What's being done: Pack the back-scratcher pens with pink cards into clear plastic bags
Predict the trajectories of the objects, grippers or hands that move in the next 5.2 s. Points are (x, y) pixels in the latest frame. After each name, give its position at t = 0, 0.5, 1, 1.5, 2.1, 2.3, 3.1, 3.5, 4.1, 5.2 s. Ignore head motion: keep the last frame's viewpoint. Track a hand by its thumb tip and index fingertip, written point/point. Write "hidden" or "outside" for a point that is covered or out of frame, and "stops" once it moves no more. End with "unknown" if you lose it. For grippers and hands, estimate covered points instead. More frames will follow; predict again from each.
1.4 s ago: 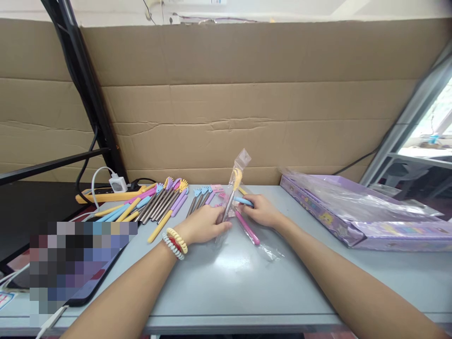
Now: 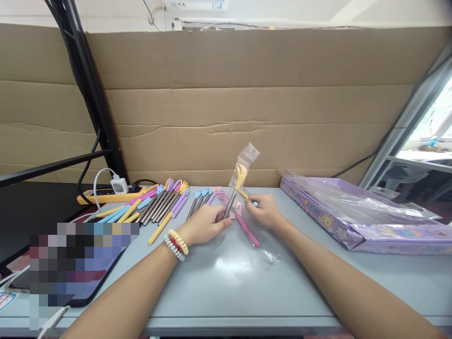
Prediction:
yellow-claw back-scratcher pen with metal shaft: (234, 194) (233, 194) (231, 193) (232, 193) (231, 193) (231, 192) (210, 178) (199, 175) (183, 168) (217, 190)
clear plastic bag: (239, 181) (238, 179) (234, 179) (235, 180) (236, 180) (236, 179) (207, 161) (198, 160) (181, 154) (219, 178)
blue pen handle: (254, 203) (262, 204) (248, 208) (248, 208) (242, 216) (241, 216) (250, 205) (255, 203) (256, 203) (259, 198)
left hand: (232, 221)/(220, 224) (232, 220)/(220, 224) (231, 218)/(230, 206) (231, 219)/(230, 201) (229, 218)/(229, 207) (229, 216)/(229, 207) (221, 198)/(217, 193) (207, 190)/(204, 186) (187, 181)/(186, 193) (225, 206)/(223, 211)
right hand: (247, 202)/(253, 211) (254, 205)/(258, 210) (245, 199)/(244, 211) (239, 202)/(242, 212) (235, 209)/(243, 220) (234, 209)/(242, 221) (243, 197)/(243, 208) (244, 194)/(260, 209) (245, 195)/(256, 210) (250, 192)/(247, 198)

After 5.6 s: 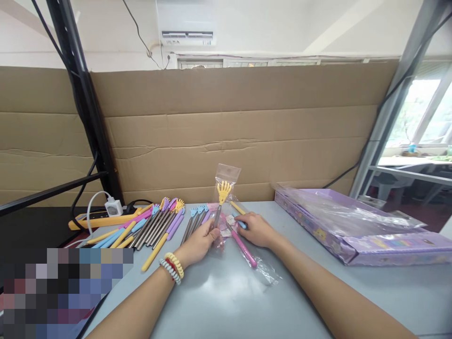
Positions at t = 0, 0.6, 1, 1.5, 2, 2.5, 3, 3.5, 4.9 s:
yellow-claw back-scratcher pen with metal shaft: (219, 209) (223, 208) (230, 222) (241, 210) (241, 208) (236, 211) (214, 204) (207, 190) (251, 216)
clear plastic bag: (222, 198) (228, 198) (233, 220) (246, 208) (248, 206) (245, 207) (250, 200) hidden hidden
left hand: (225, 229)/(224, 235) (226, 226)/(221, 236) (229, 237)/(225, 244) (209, 216)/(207, 219) (208, 226)/(211, 227) (214, 222)/(216, 219) (191, 209)/(195, 211) (185, 203)/(188, 208) unknown
right hand: (239, 227)/(232, 222) (239, 229)/(232, 225) (238, 206)/(238, 217) (254, 197)/(257, 204) (256, 194)/(258, 202) (250, 197)/(252, 205) (268, 192)/(269, 199) unknown

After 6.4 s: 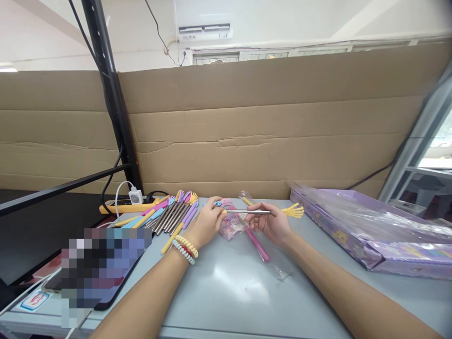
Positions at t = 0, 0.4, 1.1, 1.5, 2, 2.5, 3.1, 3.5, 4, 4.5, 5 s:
yellow-claw back-scratcher pen with metal shaft: (261, 212) (259, 214) (258, 216) (244, 206) (243, 211) (236, 214) (234, 217) (232, 220) (230, 223) (230, 218) (230, 225)
yellow pen handle: (222, 212) (217, 214) (217, 219) (214, 219) (210, 218) (206, 217) (205, 219) (204, 217) (204, 216) (204, 214) (214, 220)
left hand: (224, 213)/(226, 215) (220, 214)/(221, 217) (224, 219)/(228, 220) (215, 210)/(217, 214) (213, 211)/(211, 219) (216, 216)/(206, 224) (211, 220)/(203, 226) (208, 221)/(201, 225) (208, 223)/(203, 225) (199, 213)/(196, 215) (201, 218)/(198, 219)
right hand: (260, 204)/(250, 210) (254, 208)/(244, 211) (255, 202)/(246, 217) (272, 190)/(262, 198) (257, 201)/(258, 209) (248, 214)/(250, 212) (246, 218)/(251, 215) (245, 221)/(249, 225) (240, 224)/(245, 229) (240, 221)/(248, 230) (233, 228)/(240, 238)

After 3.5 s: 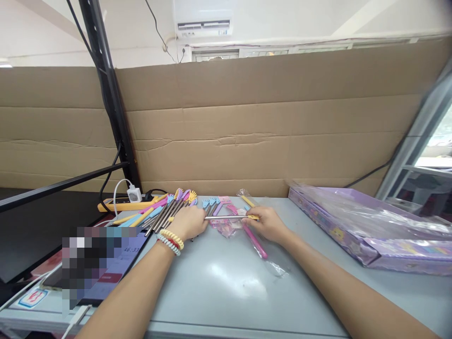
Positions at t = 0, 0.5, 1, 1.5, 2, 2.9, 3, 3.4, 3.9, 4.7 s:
yellow-claw back-scratcher pen with metal shaft: (230, 218) (228, 220) (229, 216) (229, 223) (232, 222) (218, 193) (216, 191) (208, 196) (204, 203) (214, 208)
yellow pen handle: (203, 215) (203, 214) (203, 212) (213, 218) (218, 219) (209, 204) (207, 203) hidden hidden hidden
left hand: (207, 219)/(200, 223) (206, 221)/(202, 222) (197, 211)/(195, 213) (200, 216)/(197, 217) (211, 219)/(206, 221) (216, 202)/(214, 204) (215, 201)/(213, 202) (215, 201)/(212, 204) (220, 205)/(218, 210) (224, 214)/(223, 213)
right hand: (243, 219)/(247, 223) (238, 221)/(243, 227) (238, 219)/(247, 228) (232, 226)/(238, 236) (237, 225)/(242, 234) (247, 207)/(247, 198) (245, 209)/(244, 201) (239, 218)/(239, 214) (239, 226)/(239, 223) (235, 233)/(234, 226)

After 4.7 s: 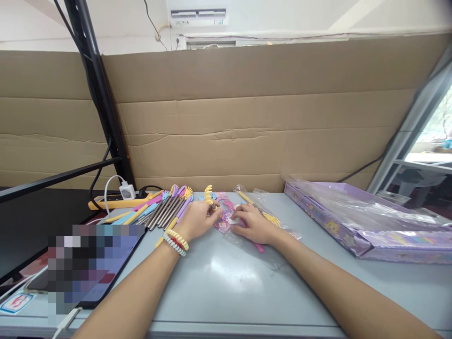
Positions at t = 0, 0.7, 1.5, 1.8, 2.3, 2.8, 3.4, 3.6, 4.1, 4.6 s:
yellow-claw back-scratcher pen with metal shaft: (210, 204) (211, 207) (211, 219) (212, 218) (208, 213) (207, 214) (204, 211) (207, 213) (203, 209) (207, 211)
left hand: (220, 209)/(219, 209) (221, 211)/(220, 212) (221, 215)/(221, 219) (221, 215)/(222, 219) (219, 212)/(219, 216) (219, 213)/(218, 218) (215, 212)/(214, 217) (218, 212)/(216, 217) (211, 210)/(210, 216) (217, 209)/(217, 214)

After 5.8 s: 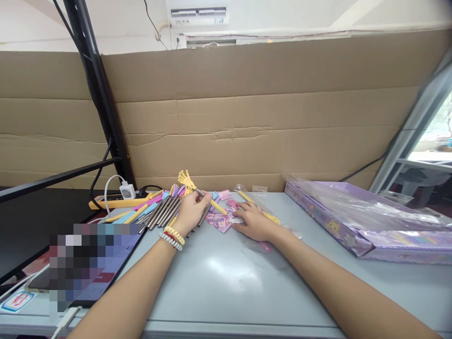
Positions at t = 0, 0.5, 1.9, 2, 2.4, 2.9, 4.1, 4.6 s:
yellow-claw back-scratcher pen with metal shaft: (200, 193) (203, 194) (205, 196) (206, 196) (214, 206) (219, 214) (222, 218) (223, 218)
clear plastic bag: hidden hidden (240, 183) (245, 173) (262, 169) (265, 182) (280, 181) (271, 188)
yellow pen handle: (218, 206) (214, 216) (209, 226) (207, 227) (200, 235) (196, 239) hidden hidden
left hand: (212, 194)/(210, 199) (211, 194)/(205, 206) (211, 197)/(205, 210) (212, 198)/(206, 210) (221, 208)/(215, 221) (227, 215)/(220, 223) (230, 223)/(230, 226) (229, 222)/(230, 226)
right hand: (232, 226)/(230, 217) (242, 211)/(244, 210) (247, 206)/(255, 185) (248, 200)/(259, 181) (258, 187)/(261, 199) (264, 190)/(261, 191) (271, 191)/(267, 188) (264, 192)/(264, 189)

